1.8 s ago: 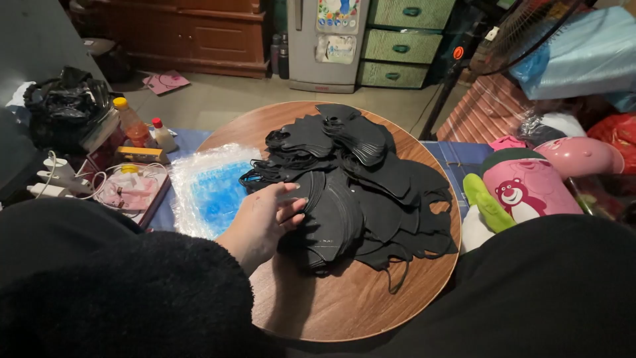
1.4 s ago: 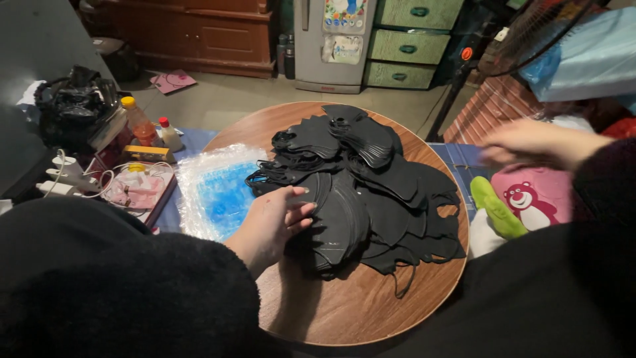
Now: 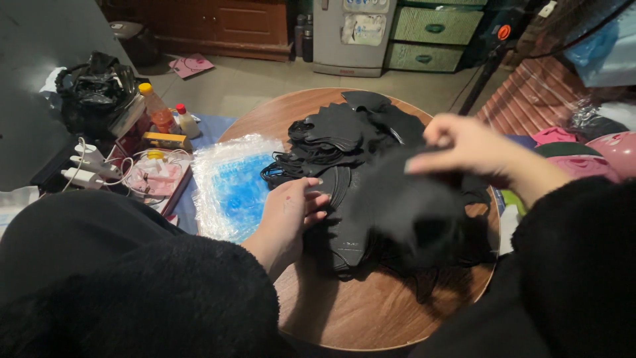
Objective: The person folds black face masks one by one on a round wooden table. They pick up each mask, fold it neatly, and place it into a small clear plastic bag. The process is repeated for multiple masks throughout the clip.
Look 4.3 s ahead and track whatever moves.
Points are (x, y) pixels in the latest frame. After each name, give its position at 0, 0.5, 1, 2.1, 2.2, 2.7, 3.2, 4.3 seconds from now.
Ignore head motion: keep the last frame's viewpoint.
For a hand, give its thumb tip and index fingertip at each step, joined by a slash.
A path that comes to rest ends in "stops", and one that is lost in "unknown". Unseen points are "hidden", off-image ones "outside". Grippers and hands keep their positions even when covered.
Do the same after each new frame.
bundle of black face masks: (409, 204) (400, 208) (392, 209) (406, 204) stops
stack of folded black masks: hidden hidden hidden (358, 221) (357, 212) (348, 202) stops
left hand: (309, 180)/(316, 181) (314, 182)/(324, 187) (330, 190)/(336, 197) (364, 200)/(368, 228) (361, 194)/(368, 222) (345, 184)/(357, 207) stops
right hand: (416, 173)/(433, 152) (393, 180)/(414, 166) (387, 206)/(405, 194) (361, 186)/(362, 179) (377, 169)/(382, 165) (429, 177)/(450, 168) (426, 179)/(443, 170) (423, 178)/(428, 157)

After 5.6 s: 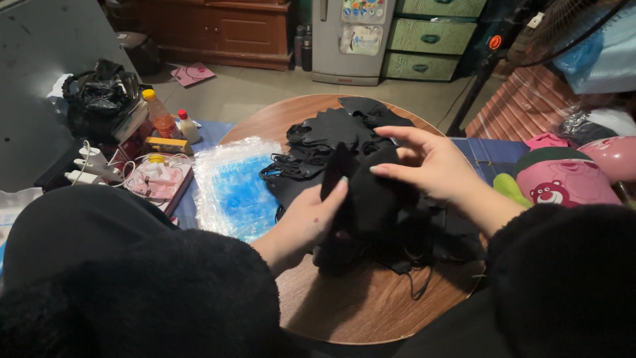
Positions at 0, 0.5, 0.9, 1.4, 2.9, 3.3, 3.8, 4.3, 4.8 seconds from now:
stack of folded black masks: (338, 189) (346, 200) (358, 201) (355, 203) (330, 190) (330, 191) (332, 191) (334, 191) (322, 184)
black face mask: (383, 189) (366, 195) hidden hidden hidden hidden hidden hidden hidden
black face mask: hidden hidden hidden hidden (417, 172) (414, 171) (414, 143) (419, 151) (362, 189)
left hand: (349, 180)/(353, 207) (363, 184)/(369, 209) (363, 192)/(366, 213) (363, 195)/(366, 215) (316, 167)/(330, 188) (318, 167)/(333, 188) (317, 166)/(333, 188) (322, 166)/(337, 187) (331, 160)/(349, 192)
right hand: (376, 174)/(377, 128) (361, 160)/(362, 139) (364, 166)/(357, 144) (360, 170)/(354, 150) (432, 156)/(439, 175) (443, 141)/(430, 165) (427, 157)/(435, 168) (444, 112)/(445, 121) (364, 163)/(369, 147)

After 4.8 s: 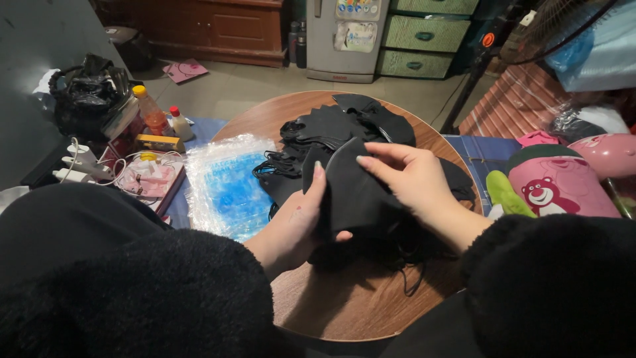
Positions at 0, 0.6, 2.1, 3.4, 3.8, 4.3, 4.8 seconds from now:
stack of folded black masks: (318, 184) (346, 201) (349, 201) (348, 202) (333, 199) (331, 196) (315, 183)
black face mask: hidden hidden (417, 179) (462, 124) (398, 200) (398, 201) (424, 173)
left hand: (327, 160)/(345, 191) (360, 189)/(357, 204) (350, 186)/(354, 213) (340, 186)/(353, 215) (327, 176)/(334, 203) (322, 175)/(330, 199) (301, 162)/(308, 184)
right hand: (360, 162)/(365, 146) (353, 173)/(348, 157) (419, 187)/(433, 177) (493, 112)/(504, 106) (398, 174)/(402, 153) (401, 178)/(407, 171) (439, 146)/(455, 135)

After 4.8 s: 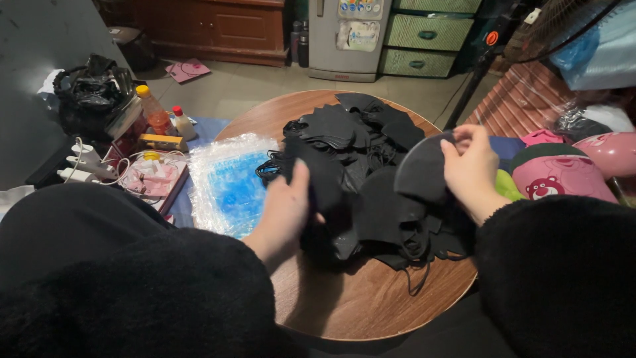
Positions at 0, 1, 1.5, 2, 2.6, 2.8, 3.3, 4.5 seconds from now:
stack of folded black masks: (316, 181) (276, 164) (296, 157) (292, 162) (302, 167) (310, 169) (313, 173) (318, 175)
bundle of black face masks: (325, 127) (325, 127) (325, 127) (339, 122) (367, 178) (368, 180) stops
left hand: (302, 160)/(309, 182) (257, 147)/(269, 163) (281, 142)/(296, 160) (277, 145)/(289, 162) (286, 149)/(300, 168) (295, 155)/(307, 173) (300, 158)/(312, 177) (307, 161)/(329, 179)
right hand: (441, 144)/(457, 133) (351, 171)/(356, 153) (362, 131)/(366, 123) (374, 128)/(380, 137) (401, 177)/(402, 158) (400, 176)/(400, 157) (394, 172)/(403, 153) (495, 89)/(482, 92)

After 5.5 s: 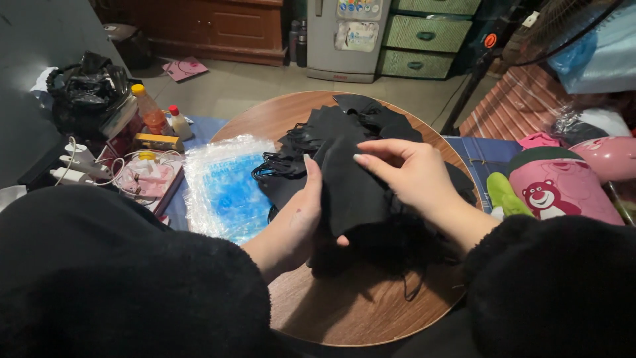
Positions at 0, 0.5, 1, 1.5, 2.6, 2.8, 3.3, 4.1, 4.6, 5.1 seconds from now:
stack of folded black masks: (323, 187) (345, 194) (346, 200) (348, 205) (322, 185) (323, 185) (326, 185) (340, 197) (340, 185) (315, 177)
black face mask: hidden hidden hidden hidden hidden hidden hidden (380, 168) (414, 132) (356, 183)
left hand: (314, 150)/(353, 188) (355, 181)/(356, 205) (353, 186)/(355, 211) (350, 182)/(355, 218) (305, 161)/(324, 194) (307, 161)/(325, 194) (313, 162)/(328, 197) (342, 181)/(337, 217) (325, 164)/(340, 201) (337, 160)/(351, 187)
right hand: (362, 162)/(362, 146) (351, 169)/(352, 154) (352, 179)/(350, 154) (352, 186)/(342, 158) (386, 186)/(398, 153) (387, 185)/(392, 162) (384, 185)/(401, 152) (388, 184)/(397, 151) (431, 105)/(434, 122) (358, 162)/(359, 142)

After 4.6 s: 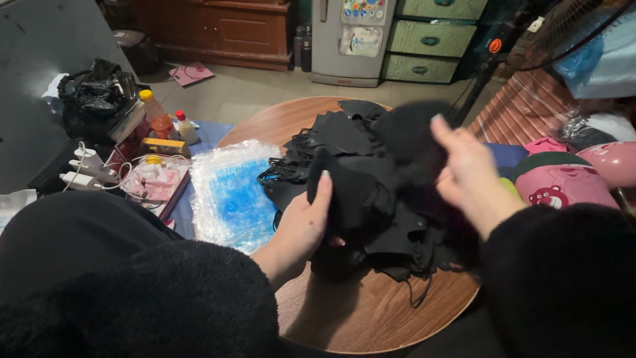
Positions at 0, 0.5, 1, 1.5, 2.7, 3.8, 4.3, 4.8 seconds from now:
stack of folded black masks: (343, 194) (318, 186) (344, 203) (345, 206) (348, 214) (330, 198) (330, 197) (317, 194)
black face mask: (415, 141) (359, 192) hidden hidden hidden hidden hidden hidden
black face mask: hidden hidden hidden hidden hidden (377, 176) (392, 156) (360, 184)
left hand: (328, 173)/(343, 209) (340, 169)/(354, 196) (359, 190)/(358, 209) (348, 189)/(350, 212) (340, 209)/(340, 208) (322, 179)/(328, 200) (325, 178)/(333, 197) (322, 167)/(348, 198)
right hand: (433, 115)/(436, 131) (361, 171)/(361, 151) (347, 181)/(346, 161) (340, 185)/(340, 139) (339, 203)/(342, 142) (386, 190)/(400, 160) (403, 139)/(416, 149) (367, 157)/(371, 139)

